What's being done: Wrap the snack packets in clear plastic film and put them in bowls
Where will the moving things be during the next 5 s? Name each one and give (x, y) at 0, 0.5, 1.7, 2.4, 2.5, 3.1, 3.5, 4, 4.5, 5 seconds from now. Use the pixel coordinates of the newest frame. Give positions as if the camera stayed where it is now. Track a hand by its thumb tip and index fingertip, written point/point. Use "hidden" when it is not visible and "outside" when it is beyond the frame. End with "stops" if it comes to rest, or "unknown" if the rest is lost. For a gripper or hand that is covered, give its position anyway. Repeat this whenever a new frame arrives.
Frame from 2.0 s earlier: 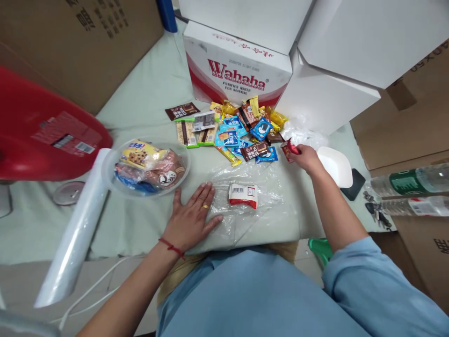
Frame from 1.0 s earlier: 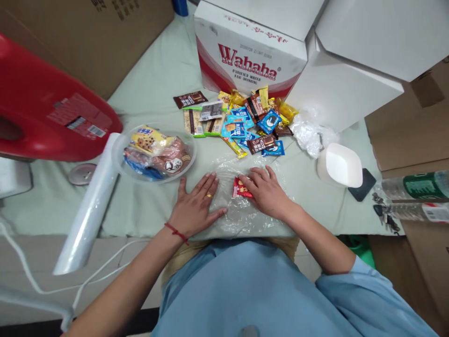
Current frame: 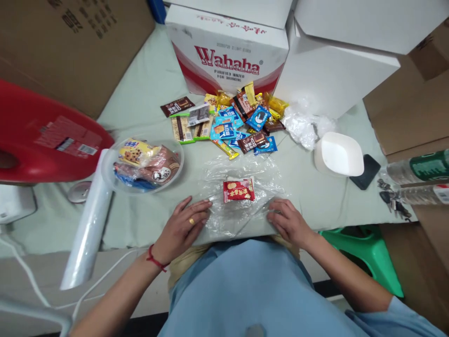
clear plastic film sheet: (242, 197) (240, 187) (238, 180) (241, 183) (241, 184) (240, 188) (241, 190) (248, 185) (251, 189) (241, 179)
left hand: (201, 220)/(209, 219) (207, 226)/(218, 220) (216, 206)/(218, 194) (236, 194)/(243, 187) (235, 194)/(242, 186) (211, 199)/(222, 199) (209, 187)/(204, 187) (242, 197)/(240, 182) (234, 201)/(241, 181) (233, 205)/(237, 191)
right hand: (273, 219)/(266, 219) (268, 197)/(264, 199) (238, 182)/(228, 185) (242, 163)/(240, 157) (241, 162)/(239, 163) (235, 199)/(229, 198) (232, 200)/(228, 201) (240, 204)/(229, 202) (274, 190)/(276, 194) (216, 181)/(217, 183)

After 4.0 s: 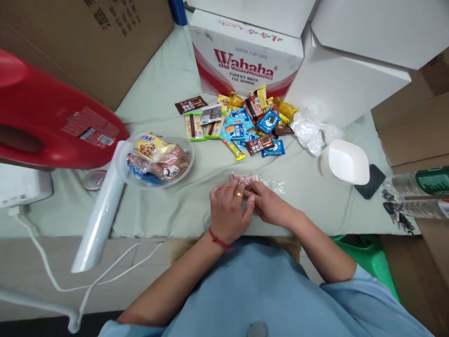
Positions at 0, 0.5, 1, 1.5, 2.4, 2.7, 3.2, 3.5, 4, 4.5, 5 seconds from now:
small red snack packet: (245, 183) (245, 184) hidden hidden hidden (164, 139) hidden hidden hidden hidden hidden
clear plastic film sheet: (255, 185) (257, 189) (248, 179) (239, 169) (183, 151) (160, 143) (161, 139) (160, 138) stops
clear plastic film sheet: hidden hidden hidden hidden hidden hidden hidden hidden (316, 141) (320, 150) (280, 179)
left hand: (250, 196)/(248, 182) (240, 200)/(248, 181) (238, 204)/(243, 191) (212, 213)/(221, 209) unknown
right hand: (247, 203)/(236, 201) (280, 192)/(282, 196) (224, 179)/(225, 181) (242, 183)/(236, 173) (251, 178)/(249, 181) (264, 184)/(261, 187) (265, 189)/(260, 191) (270, 184)/(264, 186) (322, 139)/(323, 141) (323, 142)/(322, 144) (282, 176)/(283, 179)

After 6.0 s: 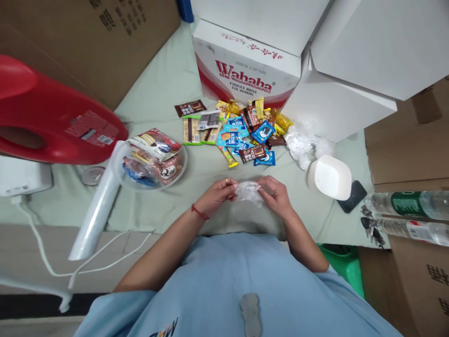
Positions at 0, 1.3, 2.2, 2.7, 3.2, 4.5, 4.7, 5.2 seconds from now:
clear plastic film sheet: (248, 191) (243, 188) (242, 192) (232, 195) (243, 198) (253, 199) stops
dark blue snack packet: (264, 133) (264, 133) (264, 133) (264, 133) (264, 133) (264, 133) (264, 133) (267, 145)
left hand: (241, 185)/(236, 189) (208, 175)/(205, 178) (217, 178)/(212, 182) (193, 195)/(190, 199) (220, 183)/(216, 187) (226, 195)/(231, 180) stops
right hand: (255, 186)/(253, 188) (276, 182)/(277, 186) (233, 178)/(228, 166) (272, 213)/(262, 214) (270, 180)/(268, 183) (284, 181)/(284, 187) (287, 154)/(284, 155) (270, 147)/(263, 138)

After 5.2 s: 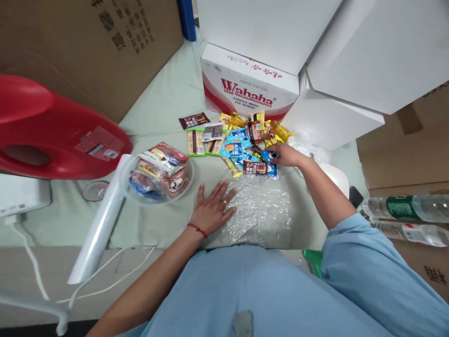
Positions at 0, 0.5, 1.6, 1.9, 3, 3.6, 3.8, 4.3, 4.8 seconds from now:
clear plastic film sheet: (257, 210) (256, 210) (251, 213) (255, 213) (251, 216) (253, 211) (253, 206) (250, 197) (253, 198)
yellow snack packet: hidden hidden (254, 197) (264, 199) (250, 203) (255, 204) stops
left hand: (233, 208)/(236, 191) (233, 207)/(235, 191) (235, 212)/(236, 190) (233, 215)/(234, 190) (232, 214)/(233, 188) (214, 237)/(226, 231) (218, 221)/(223, 220) (218, 189)/(216, 182) (244, 210)/(257, 199)
right hand: (272, 157)/(265, 148) (259, 128)/(259, 126) (256, 208)/(258, 201) (270, 205)/(266, 190) (250, 217)/(245, 199) (279, 241)/(274, 235) (282, 230)/(277, 230) (276, 190)/(270, 185) (258, 190)/(252, 189)

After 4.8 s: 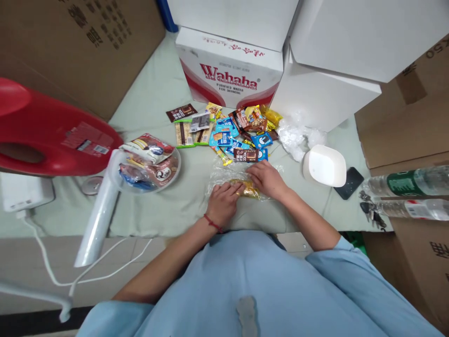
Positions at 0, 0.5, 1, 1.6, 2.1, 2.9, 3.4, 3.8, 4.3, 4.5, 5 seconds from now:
clear plastic film sheet: (244, 183) (240, 182) (246, 188) (243, 187) (254, 184) (233, 182) (218, 198) (114, 171) (139, 162) (137, 162) (127, 164)
yellow snack packet: (246, 189) (245, 187) (237, 186) (239, 187) (244, 183) (232, 182) (215, 198) (109, 172) (137, 162) (135, 162) (126, 164)
left hand: (235, 195)/(248, 185) (235, 195)/(247, 186) (231, 197)/(242, 194) (219, 187)/(214, 187) (243, 194)/(248, 185) (226, 204)/(235, 201) (220, 208)/(213, 186) (107, 171)/(71, 164) (131, 160)/(106, 151) unknown
right hand: (248, 175)/(244, 175) (245, 167)/(245, 165) (242, 195)/(238, 195) (237, 196)/(233, 195) (262, 193)/(250, 191) (231, 190)/(237, 181) (217, 203)/(214, 198) (228, 201)/(225, 191) (244, 197)/(241, 196) (249, 195)/(244, 194) (294, 153)/(294, 151)

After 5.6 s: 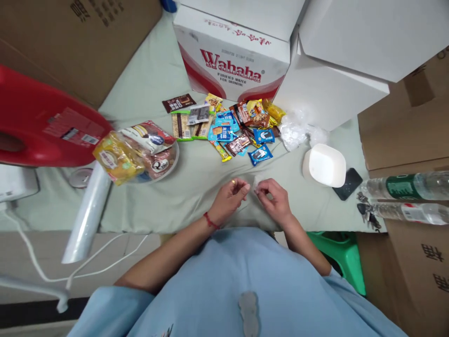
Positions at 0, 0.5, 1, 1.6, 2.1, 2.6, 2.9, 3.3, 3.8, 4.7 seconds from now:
clear plastic film sheet: (255, 190) (250, 183) (244, 187) (234, 185) (240, 186) (239, 185) (239, 183) (243, 185) (243, 182) (236, 182)
left hand: (253, 187)/(247, 190) (249, 191)/(247, 192) (231, 181)/(225, 182) (230, 179)/(223, 181) (241, 190)/(235, 188) (232, 184)/(229, 186) (225, 182)/(221, 180) (248, 195)/(249, 188) (225, 185)/(223, 184) (204, 184)/(204, 170)
right hand: (257, 190)/(255, 192) (251, 184)/(252, 189) (262, 188)/(263, 190) (239, 195)/(238, 192) (239, 184)/(241, 185) (250, 180)/(251, 181) (257, 180)/(259, 182) (253, 180)/(255, 181) (264, 177)/(265, 178) (266, 176)/(268, 177)

